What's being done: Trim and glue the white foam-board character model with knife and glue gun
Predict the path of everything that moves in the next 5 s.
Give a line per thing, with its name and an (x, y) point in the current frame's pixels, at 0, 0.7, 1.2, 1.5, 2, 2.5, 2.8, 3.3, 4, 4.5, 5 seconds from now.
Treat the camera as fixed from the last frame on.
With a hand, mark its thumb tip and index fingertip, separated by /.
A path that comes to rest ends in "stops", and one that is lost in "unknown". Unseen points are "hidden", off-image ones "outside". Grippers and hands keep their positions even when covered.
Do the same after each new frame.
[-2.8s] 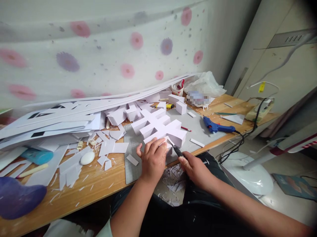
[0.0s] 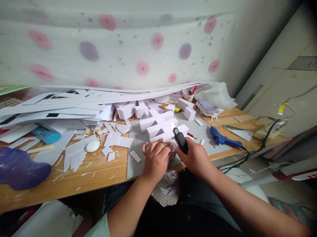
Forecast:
black utility knife: (181, 142) (193, 120) (192, 140) (190, 162) (184, 155) (182, 154) (181, 153) (181, 153) (181, 152) (182, 153) (197, 159)
right hand: (178, 149)/(181, 147) (189, 131)/(190, 128) (185, 147)/(185, 142) (186, 165)/(186, 170) (181, 157)/(184, 166) (180, 157)/(182, 166) (178, 155)/(180, 163) (178, 155)/(179, 163) (178, 155)/(181, 162) (179, 154)/(182, 164) (192, 160)/(194, 167)

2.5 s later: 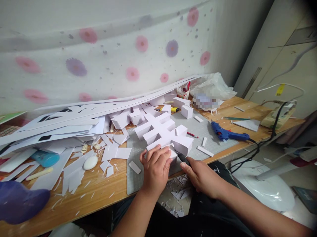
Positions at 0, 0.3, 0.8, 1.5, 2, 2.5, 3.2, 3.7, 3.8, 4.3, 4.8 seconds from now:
black utility knife: (183, 159) (182, 158) (182, 158) (182, 157) (183, 157) (199, 164) (218, 161) (216, 162) (216, 165) (219, 162) (183, 127)
left hand: (170, 157)/(172, 154) (170, 157)/(173, 154) (170, 157)/(173, 154) (170, 157)/(172, 154) (170, 157)/(172, 155) (171, 159)/(173, 154) (173, 145)/(175, 150) (175, 142)/(174, 148) (173, 139)/(172, 145) (192, 177)/(193, 162) (198, 186)/(204, 182)
right hand: (181, 163)/(185, 172) (179, 161)/(182, 169) (179, 161)/(182, 169) (179, 161)/(184, 168) (180, 159)/(185, 170) (194, 166)/(198, 172) (211, 161)/(208, 168) (211, 163)/(208, 170) (210, 167)/(207, 172) (209, 164)/(207, 164) (187, 135)/(184, 133)

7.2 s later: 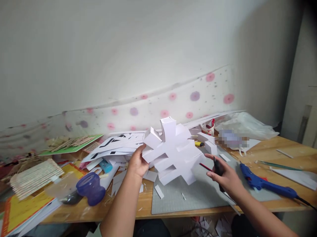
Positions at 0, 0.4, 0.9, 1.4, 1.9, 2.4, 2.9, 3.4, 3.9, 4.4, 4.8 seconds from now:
white foam-board character model: (172, 151) (176, 159) (178, 156) (178, 156) (179, 156) (183, 147) (169, 138) (170, 139) (153, 140) (165, 137) (169, 141)
black utility knife: (218, 171) (209, 175) (206, 168) (206, 166) (206, 168) (207, 163) (204, 151) (187, 142) (199, 162) (190, 166) (190, 166)
left hand: (148, 145)/(148, 144) (154, 141)/(155, 141) (160, 134)/(156, 128) (169, 134)/(165, 127) (158, 129)/(153, 125) (185, 174)/(180, 166) (178, 163)/(172, 155) (177, 164)/(169, 157) (163, 156)/(162, 154) (169, 155)/(167, 151) (172, 158)/(169, 152)
right hand: (205, 171)/(206, 156) (197, 168)/(195, 158) (196, 160)/(195, 157) (197, 160)/(194, 157) (197, 159)/(196, 157) (201, 153)/(203, 159) (194, 147)/(196, 146) (179, 144)/(181, 145) (190, 161)/(191, 159) (175, 148)/(171, 141) (179, 150)/(173, 145)

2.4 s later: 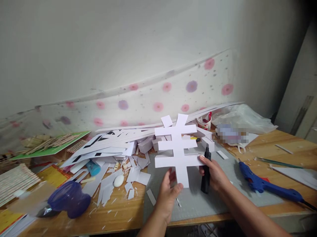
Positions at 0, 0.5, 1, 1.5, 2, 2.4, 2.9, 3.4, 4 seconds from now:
white foam-board character model: (177, 146) (161, 137) (161, 138) (141, 139) (154, 134) (158, 136) (161, 136) (162, 137) (158, 135)
black utility knife: (206, 170) (204, 158) (183, 146) (196, 167) (186, 172) stops
left hand: (181, 183)/(175, 169) (171, 170)/(165, 157) (170, 170)/(162, 160) (154, 161)/(154, 157) (161, 160)/(159, 153) (165, 162)/(162, 153) (166, 162)/(162, 152) (168, 165)/(164, 154) (164, 161)/(158, 152)
right hand: (198, 155)/(200, 161) (191, 150)/(193, 148) (173, 147)/(176, 147) (185, 164)/(187, 160) (169, 149)/(164, 142) (173, 152)/(166, 146) (174, 153)/(167, 146) (176, 155)/(170, 151) (179, 143)/(175, 142)

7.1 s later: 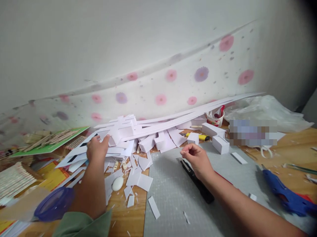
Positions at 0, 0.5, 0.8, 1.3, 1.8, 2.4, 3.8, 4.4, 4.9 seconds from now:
right hand: (180, 151)/(184, 154) (176, 160)/(184, 163) (174, 163)/(179, 161) (173, 165)/(178, 160) (173, 164)/(179, 160) (170, 172)/(171, 159) (172, 166)/(166, 157) (172, 165)/(169, 157) (173, 166)/(170, 166)

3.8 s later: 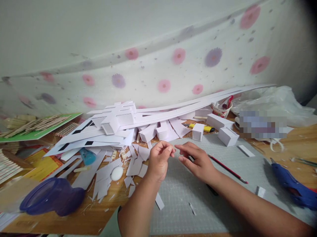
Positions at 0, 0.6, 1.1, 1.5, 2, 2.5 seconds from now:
left hand: (173, 147)/(171, 150) (178, 151)/(174, 152) (183, 156)/(175, 154) (179, 150)/(180, 152) (182, 207)/(171, 197) outside
right hand: (180, 157)/(173, 148) (182, 157)/(178, 148) (182, 158)/(179, 158) (184, 152)/(186, 157) (178, 201)/(174, 203) outside

